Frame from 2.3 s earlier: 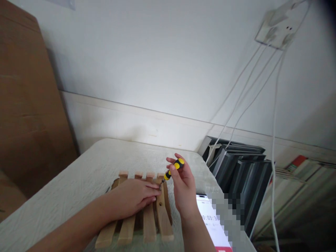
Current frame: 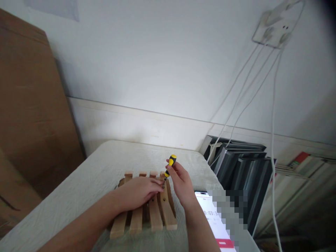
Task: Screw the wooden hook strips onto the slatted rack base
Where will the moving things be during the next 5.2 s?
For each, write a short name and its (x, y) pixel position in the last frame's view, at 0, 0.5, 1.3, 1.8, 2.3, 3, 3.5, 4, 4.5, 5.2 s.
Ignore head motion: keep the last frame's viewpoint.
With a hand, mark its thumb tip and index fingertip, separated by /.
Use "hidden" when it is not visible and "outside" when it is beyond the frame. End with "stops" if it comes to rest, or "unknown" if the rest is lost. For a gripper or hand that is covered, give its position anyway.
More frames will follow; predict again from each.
left hand: (157, 191)/(164, 200) (173, 161)/(165, 157) (168, 160)/(165, 161) (167, 159)/(164, 161) (168, 161)/(162, 164) (171, 164)/(167, 166) (171, 162)/(166, 165) (167, 163)/(165, 166) (168, 164)/(161, 166) (168, 164)/(162, 167)
right hand: (168, 166)/(164, 164) (164, 170)/(163, 169) (165, 172)/(163, 168) stops

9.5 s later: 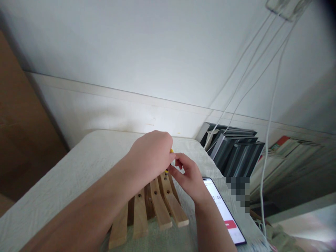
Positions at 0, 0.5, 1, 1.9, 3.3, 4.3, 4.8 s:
right hand: (169, 166)/(167, 161) (169, 166)/(169, 162) (168, 166)/(168, 162) (169, 168)/(172, 166) (172, 169)/(174, 168) (170, 168)/(172, 168) (172, 167)/(171, 164)

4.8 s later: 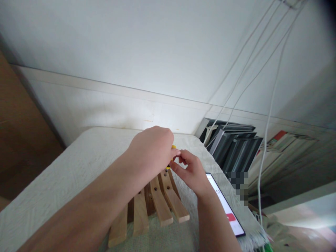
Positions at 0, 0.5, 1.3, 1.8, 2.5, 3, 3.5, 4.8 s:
yellow and black screwdriver: (171, 158) (170, 158) (170, 159) (174, 152) (174, 154) (177, 153) hidden hidden

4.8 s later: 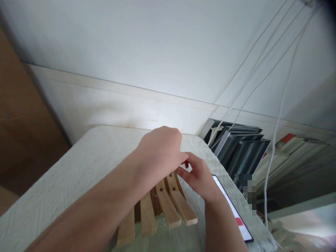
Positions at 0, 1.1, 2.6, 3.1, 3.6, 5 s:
yellow and black screwdriver: hidden (188, 153) hidden hidden outside (199, 163)
left hand: (181, 153)/(174, 152) (184, 153)/(173, 159) unknown
right hand: (175, 166)/(176, 165) (186, 155)/(183, 156) unknown

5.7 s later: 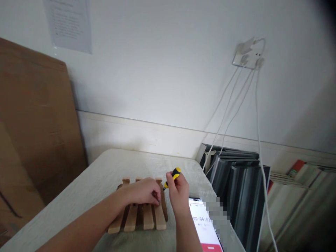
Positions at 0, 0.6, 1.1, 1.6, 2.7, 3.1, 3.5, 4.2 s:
yellow and black screwdriver: (173, 177) (176, 179) (164, 178) (161, 180) (161, 184) stops
left hand: (159, 204)/(161, 208) (155, 204)/(157, 206) (167, 172)/(167, 172) (169, 165)/(166, 164) (167, 175)/(167, 179) (167, 173)/(163, 177) stops
right hand: (168, 174)/(167, 178) (169, 175)/(167, 181) (160, 182)/(158, 185) (158, 185)/(156, 187) (162, 187)/(160, 188) (160, 185)/(161, 186) (162, 184)/(159, 183) (161, 185)/(159, 184)

